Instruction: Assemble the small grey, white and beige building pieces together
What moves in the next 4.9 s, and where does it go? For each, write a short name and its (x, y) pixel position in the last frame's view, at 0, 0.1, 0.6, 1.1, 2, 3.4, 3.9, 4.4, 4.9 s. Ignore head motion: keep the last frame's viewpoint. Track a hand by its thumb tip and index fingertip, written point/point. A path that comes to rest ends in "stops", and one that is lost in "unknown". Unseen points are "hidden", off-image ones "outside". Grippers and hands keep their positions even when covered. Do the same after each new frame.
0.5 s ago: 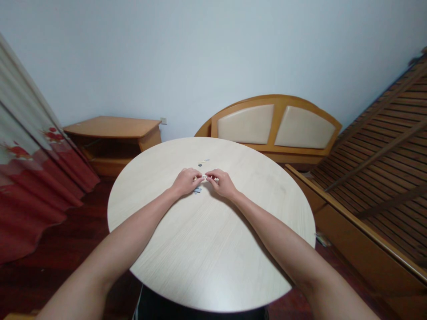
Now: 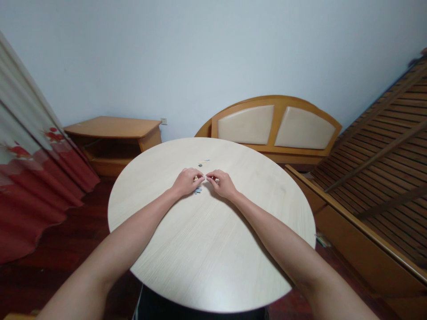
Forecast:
small white building piece: (205, 177) (205, 177) (205, 176) (212, 173) (218, 183) hidden hidden hidden hidden
light grey building strip: (207, 161) (207, 161) (207, 161) (207, 161) (207, 161) (222, 166) (217, 170) (207, 177) (206, 178)
left hand: (205, 179)/(203, 179) (204, 179)/(203, 180) (204, 178)/(203, 180) (202, 176)/(203, 178) (200, 176)/(202, 177) (195, 171)/(197, 173) (200, 177)/(202, 175) (204, 179)/(205, 178) (204, 179)/(205, 178)
right hand: (207, 178)/(205, 179) (207, 179)/(205, 179) (208, 178)/(205, 179) (215, 174)/(213, 175) (224, 181)/(217, 183) (227, 169)/(225, 170) (220, 173)/(216, 169) (209, 179)/(204, 175) (208, 177)/(206, 179)

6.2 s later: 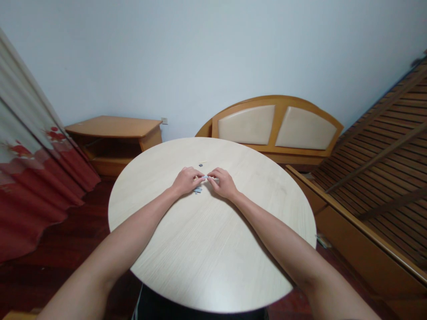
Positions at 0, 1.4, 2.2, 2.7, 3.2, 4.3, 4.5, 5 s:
thin beige building strip: hidden (202, 162) (214, 170) (205, 175) (206, 176) (190, 168) (186, 173) hidden
left hand: (205, 179)/(204, 178) (193, 169)/(195, 172) (199, 174)/(201, 174) (204, 177)/(204, 178) (203, 177)/(204, 178) (187, 170)/(187, 171) (182, 174)/(182, 176) (187, 171)/(185, 179)
right hand: (208, 178)/(207, 179) (206, 166)/(203, 165) (218, 172)/(215, 173) (208, 177)/(206, 178) (209, 176)/(208, 179) (212, 173)/(209, 175) (211, 169)/(209, 167) (208, 169)/(207, 169)

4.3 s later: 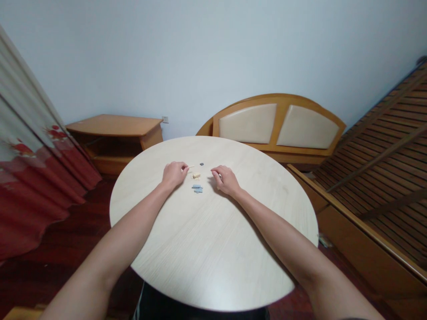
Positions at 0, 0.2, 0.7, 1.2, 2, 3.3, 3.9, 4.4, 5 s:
small dark grey building piece: (202, 164) (202, 164) (210, 164) (224, 172) hidden hidden hidden hidden hidden
bunch of dark grey building pieces: (217, 175) (217, 175) (217, 175) (217, 175) hidden (256, 171) stops
bunch of white building pieces: (222, 187) (222, 187) (222, 187) (222, 187) hidden (260, 179) (268, 184) stops
right hand: (213, 172)/(210, 174) (213, 168)/(210, 166) (210, 168)/(208, 167) (222, 169)/(223, 170) (208, 183)/(208, 174) (260, 173)/(256, 171) (266, 196)/(258, 196) (271, 177)/(271, 177) (253, 174)/(253, 174)

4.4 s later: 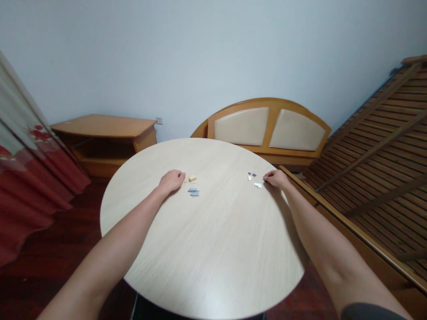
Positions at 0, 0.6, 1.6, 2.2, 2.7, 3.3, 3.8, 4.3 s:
bunch of light grey building pieces: (193, 192) (193, 192) hidden (241, 186) (244, 189) stops
left hand: (185, 173)/(183, 180) (184, 173)/(183, 180) (179, 171)/(179, 177) (180, 172)/(179, 178) (180, 171)/(180, 177) (180, 171)/(179, 177) (178, 170)/(178, 176) (174, 168)/(175, 175)
right hand: (265, 179)/(264, 179) (248, 176)/(247, 176) (185, 195)/(183, 197) (238, 183)/(236, 186) (260, 184)/(256, 186) (253, 192)/(250, 190) (213, 179)/(211, 172) (195, 175)/(192, 177)

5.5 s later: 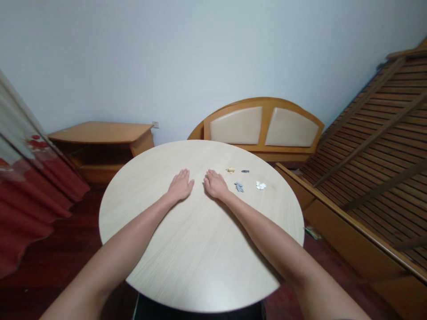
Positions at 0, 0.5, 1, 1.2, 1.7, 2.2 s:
left hand: (192, 180)/(188, 171) (193, 185)/(190, 177) (193, 185)/(191, 177) stops
right hand: (205, 179)/(206, 173) (204, 183)/(204, 178) (209, 203)/(204, 194) (235, 206)/(231, 190) (243, 170)/(246, 166) (223, 179)/(222, 179)

